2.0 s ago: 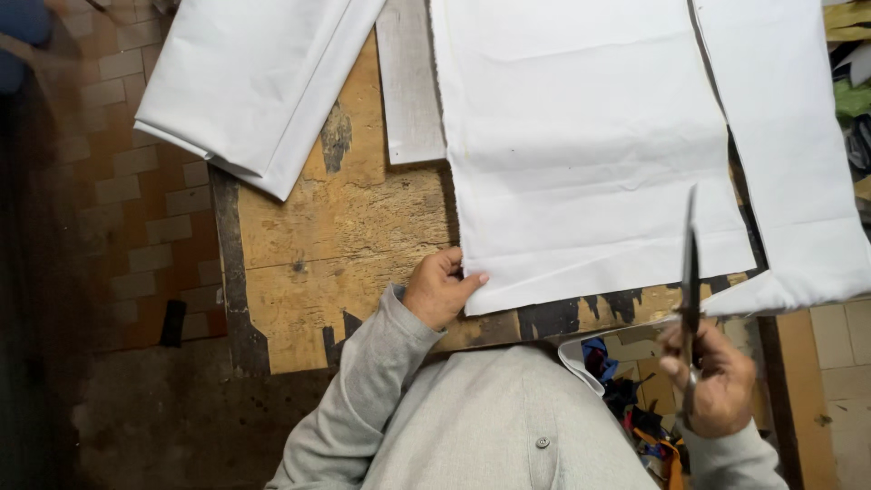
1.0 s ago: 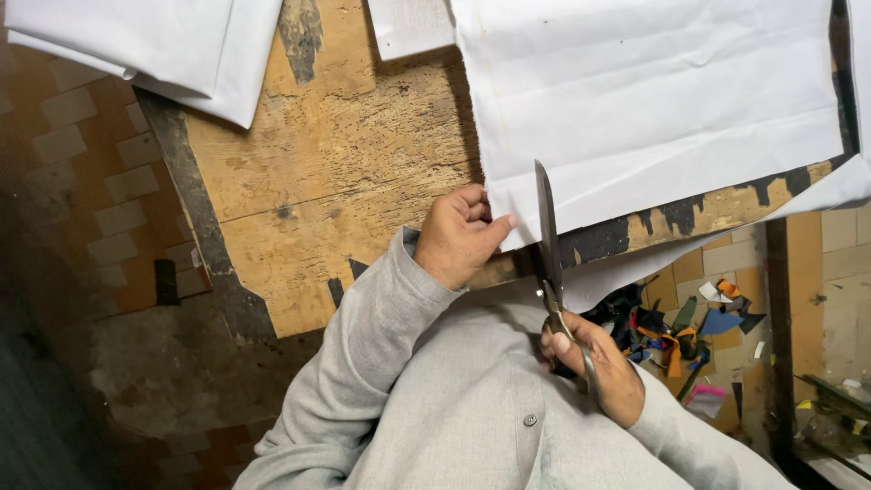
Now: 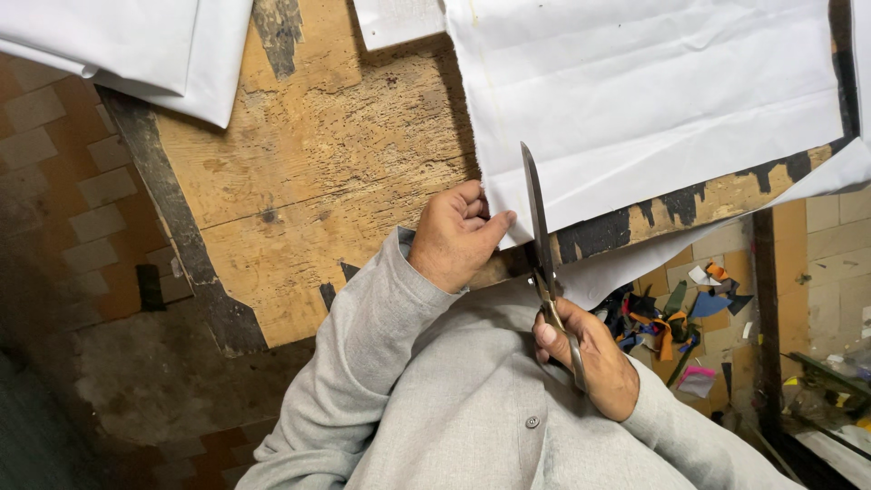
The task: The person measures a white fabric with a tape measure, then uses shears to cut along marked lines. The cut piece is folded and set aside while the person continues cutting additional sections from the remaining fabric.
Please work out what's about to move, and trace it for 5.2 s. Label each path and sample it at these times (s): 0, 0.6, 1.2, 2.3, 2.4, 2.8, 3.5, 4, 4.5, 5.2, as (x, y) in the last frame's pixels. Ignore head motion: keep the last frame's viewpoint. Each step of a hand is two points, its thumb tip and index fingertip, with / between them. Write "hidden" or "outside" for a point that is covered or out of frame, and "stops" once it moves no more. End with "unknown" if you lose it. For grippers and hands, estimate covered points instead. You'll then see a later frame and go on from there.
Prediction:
large metal tailor's shears: (546, 276) (542, 277) (539, 280) (521, 226) (520, 225) (520, 224) (517, 184) (518, 188) (508, 124) (501, 120)
long white fabric panel: (646, 95) (645, 93) (644, 75) (637, 4) (639, 5) outside outside outside outside outside
left hand: (511, 217)/(513, 203) (510, 216)/(512, 199) (504, 217)/(509, 198) (485, 152)/(453, 114) (483, 109)/(443, 78) (481, 96)/(468, 102) (477, 92)/(475, 89) (478, 90)/(475, 85) (476, 83)/(467, 78) (468, 82)/(458, 81)
right hand: (537, 327)/(534, 338) (540, 324)/(540, 350) (530, 323)/(535, 350) (513, 258)/(520, 299) (514, 259)/(520, 298) (516, 258)/(522, 298) (514, 232)/(515, 258) (506, 238)/(512, 263) (510, 171)/(511, 211) (496, 156)/(507, 203)

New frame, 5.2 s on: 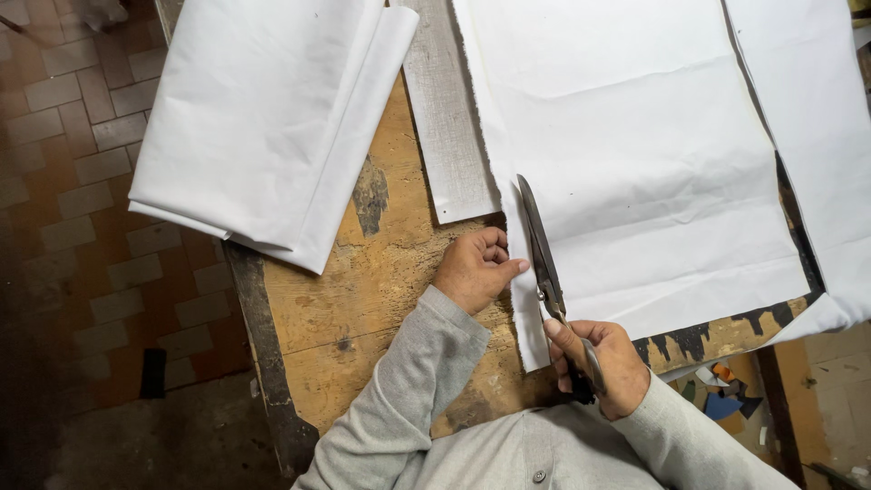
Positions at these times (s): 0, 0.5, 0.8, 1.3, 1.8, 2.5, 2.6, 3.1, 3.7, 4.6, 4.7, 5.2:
large metal tailor's shears: (551, 291) (544, 255) (541, 256) (535, 214) (528, 190) (522, 171) (519, 145) (516, 145) (507, 110) (513, 117) stops
long white fabric panel: (630, 170) (626, 156) (622, 148) (622, 138) (618, 129) (615, 117) (616, 116) (614, 114) (613, 111) (624, 103) (624, 107) (619, 98)
left hand: (526, 264)/(517, 261) (525, 263)/(517, 261) (522, 264)/(513, 261) (522, 264)/(511, 260) (520, 265)/(510, 260) (518, 263)/(511, 253) (516, 263)/(511, 254) (517, 265)/(509, 258) (519, 266)/(504, 263) (478, 23)/(449, 24) (475, 21)/(450, 26) (472, 27)/(460, 34)
right hand: (549, 320)/(558, 355) (545, 278)/(553, 319) (540, 276)/(548, 316) (540, 231)/(544, 278) (535, 202)/(534, 252) (527, 181)/(535, 228) (528, 157)/(530, 211) (519, 155)/(530, 201) (510, 115)/(519, 170) (513, 125)/(519, 174) stops

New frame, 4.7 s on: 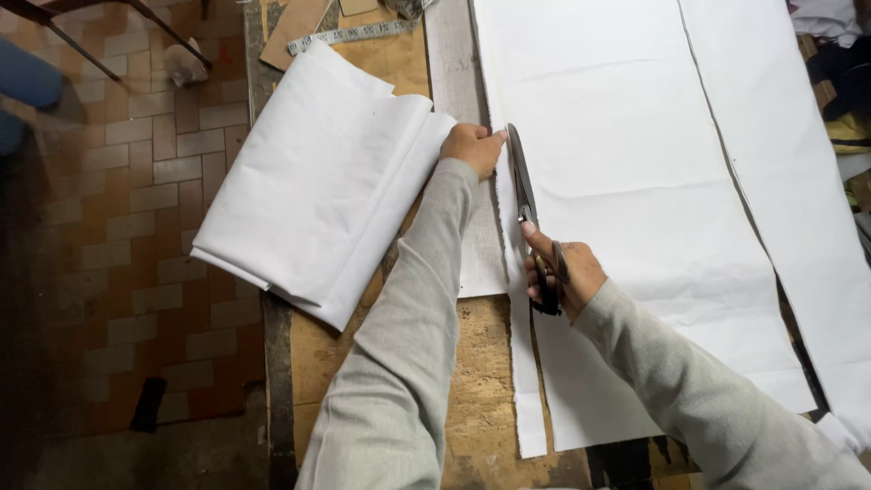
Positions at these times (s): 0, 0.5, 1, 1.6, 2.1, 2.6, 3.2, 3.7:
large metal tailor's shears: (528, 218) (526, 219) (514, 177) (510, 184) (503, 141) (502, 145) (499, 116) (495, 84)
long white fabric panel: (629, 218) (623, 211) (611, 199) (602, 194) (601, 185) (601, 182) (599, 173) (606, 148)
right hand: (529, 226)/(530, 266) (528, 228)/(530, 268) (513, 186)/(514, 232) (502, 197)/(513, 231) (500, 144)/(506, 189) (496, 147)/(507, 186) (488, 122)/(503, 158) (491, 79)/(498, 129)

